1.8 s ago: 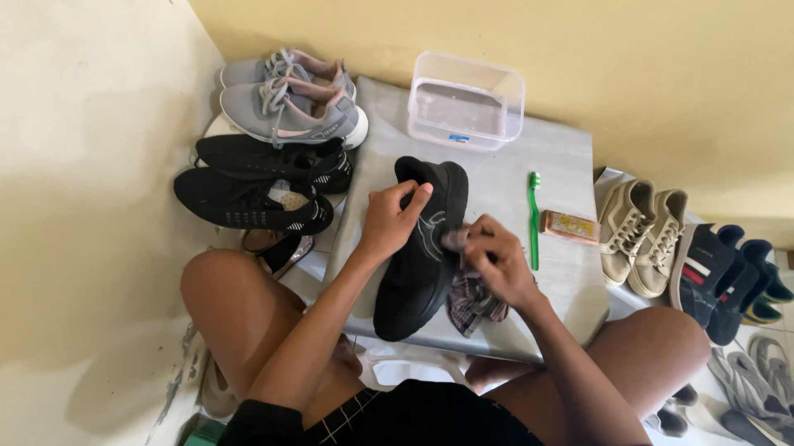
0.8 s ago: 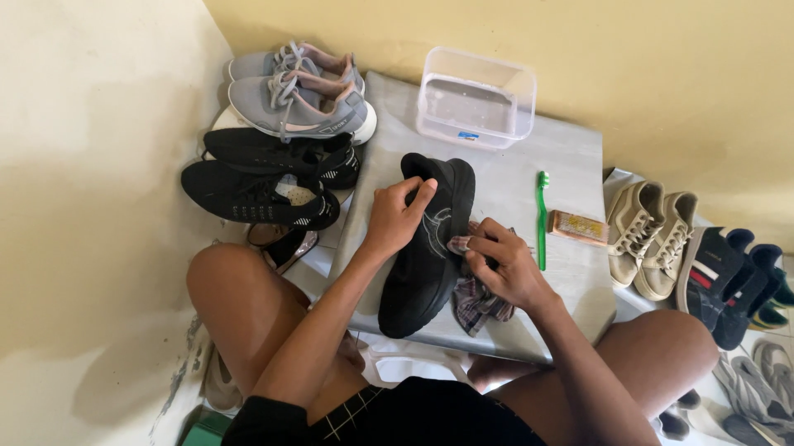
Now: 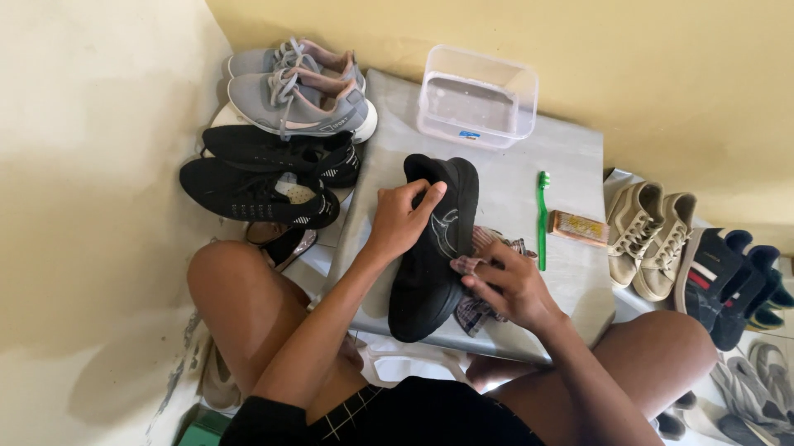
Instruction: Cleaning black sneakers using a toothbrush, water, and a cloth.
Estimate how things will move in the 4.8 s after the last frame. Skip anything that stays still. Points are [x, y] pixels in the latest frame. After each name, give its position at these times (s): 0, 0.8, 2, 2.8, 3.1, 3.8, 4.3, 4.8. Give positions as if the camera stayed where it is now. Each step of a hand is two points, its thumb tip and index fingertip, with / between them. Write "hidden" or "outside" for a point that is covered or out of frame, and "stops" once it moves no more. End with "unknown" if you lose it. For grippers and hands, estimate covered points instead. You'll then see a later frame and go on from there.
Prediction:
right hand: [460, 279]/[476, 285] [468, 257]/[489, 258] [476, 244]/[503, 247] [447, 256]/[463, 267] [467, 246]/[488, 244] [446, 256]/[460, 268] [465, 254]/[483, 249] [442, 266]/[465, 272]

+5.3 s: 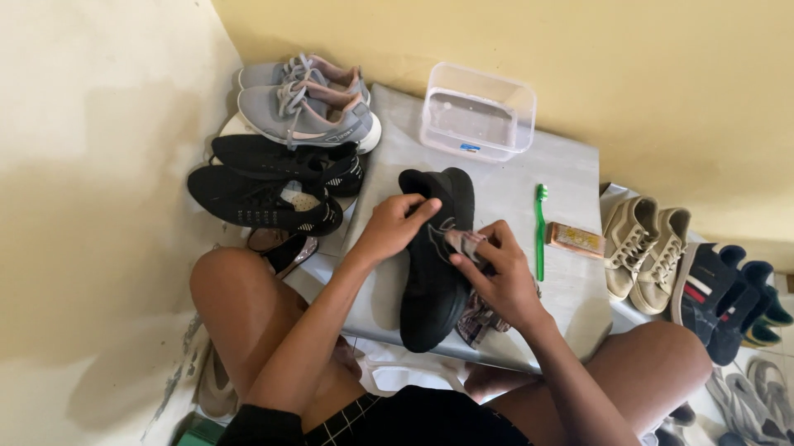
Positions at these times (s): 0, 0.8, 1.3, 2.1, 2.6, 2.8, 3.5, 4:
plaid cloth: [480, 291] [483, 294] [479, 288] [478, 282] [479, 282] [478, 279] [478, 281] [478, 274]
right hand: [451, 258]/[469, 265] [452, 239]/[469, 256] [444, 258]/[462, 275] [457, 285]/[478, 293] [441, 271]/[467, 287] [438, 258]/[463, 275] [446, 265]/[454, 270] [442, 252]/[444, 253]

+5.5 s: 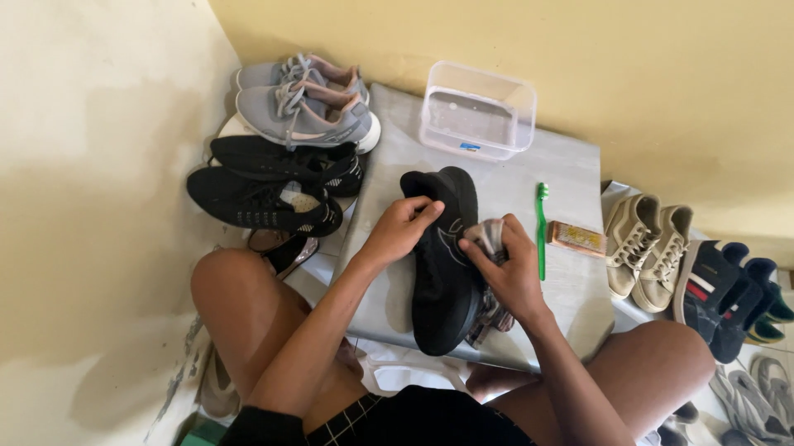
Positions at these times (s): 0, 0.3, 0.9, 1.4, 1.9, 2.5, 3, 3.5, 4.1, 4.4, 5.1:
plaid cloth: [490, 280] [481, 281] [484, 281] [484, 280] [481, 276] [482, 289] stops
left hand: [436, 202]/[438, 221] [439, 205]/[442, 222] [433, 201]/[438, 222] [448, 214]/[440, 201] [443, 210]/[435, 192] [434, 200]/[430, 186] [428, 196]/[428, 187] stops
right hand: [462, 242]/[467, 237] [444, 252]/[453, 262] [442, 243]/[462, 262] [455, 262]/[476, 275] [444, 255]/[469, 273] [473, 266]/[494, 285] [464, 281]/[485, 293] [476, 246]/[485, 266] [448, 244]/[467, 264] [456, 229]/[466, 252] [443, 245]/[471, 261]

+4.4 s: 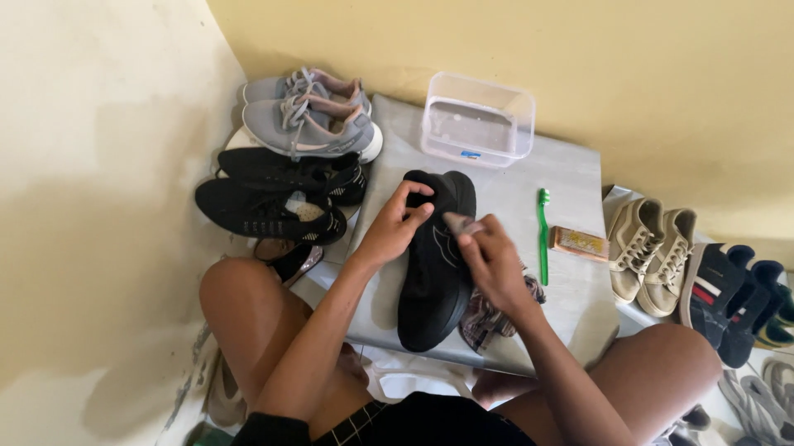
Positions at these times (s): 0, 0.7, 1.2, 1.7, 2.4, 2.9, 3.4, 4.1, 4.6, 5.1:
right hand: [456, 235]/[467, 258] [445, 251]/[473, 267] [445, 244]/[462, 255] [440, 236]/[456, 251] [440, 259]/[470, 268] [463, 254]/[470, 258] [437, 249]/[455, 263] [461, 246]/[478, 267] [456, 274]/[480, 292] [461, 252]/[470, 269]

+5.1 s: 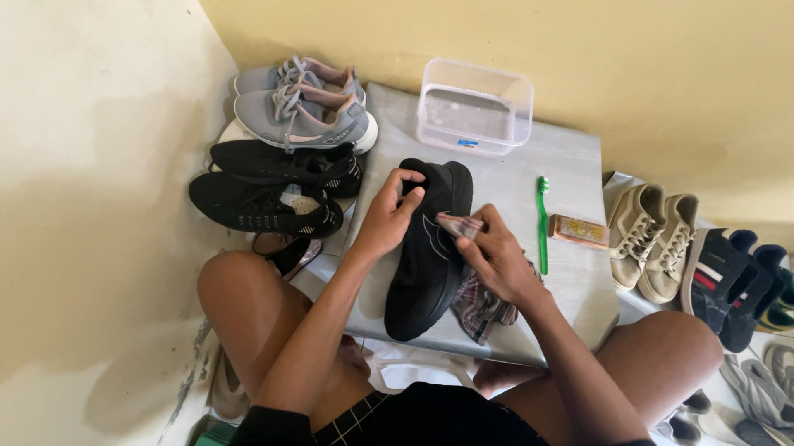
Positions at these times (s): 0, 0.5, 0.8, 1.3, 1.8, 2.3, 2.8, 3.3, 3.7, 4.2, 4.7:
right hand: [458, 243]/[467, 260] [463, 264]/[476, 281] [430, 277]/[455, 288] [452, 257]/[466, 252] [467, 236]/[479, 258] [472, 222]/[473, 245] [459, 229]/[461, 249] [457, 233]/[467, 251] [477, 219]/[482, 242] [460, 237]/[479, 258] [457, 241]/[481, 260]

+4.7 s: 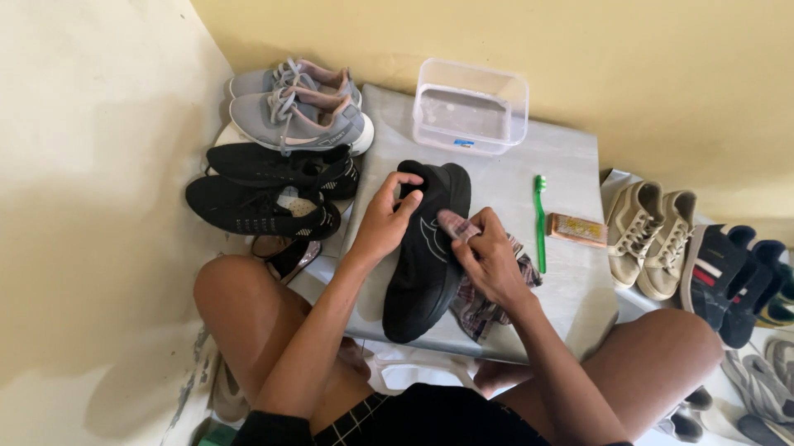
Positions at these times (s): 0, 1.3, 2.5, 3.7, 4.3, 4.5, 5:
left hand: [415, 194]/[417, 185] [418, 193]/[421, 183] [407, 193]/[411, 186] [414, 198]/[416, 190] [410, 197]/[416, 191] [410, 195]/[422, 197] [406, 192]/[408, 217]
right hand: [454, 242]/[478, 261] [484, 243]/[485, 253] [471, 218]/[474, 239] [477, 211]/[474, 218] [449, 238]/[473, 253] [450, 234]/[472, 253] [431, 252]/[454, 262]

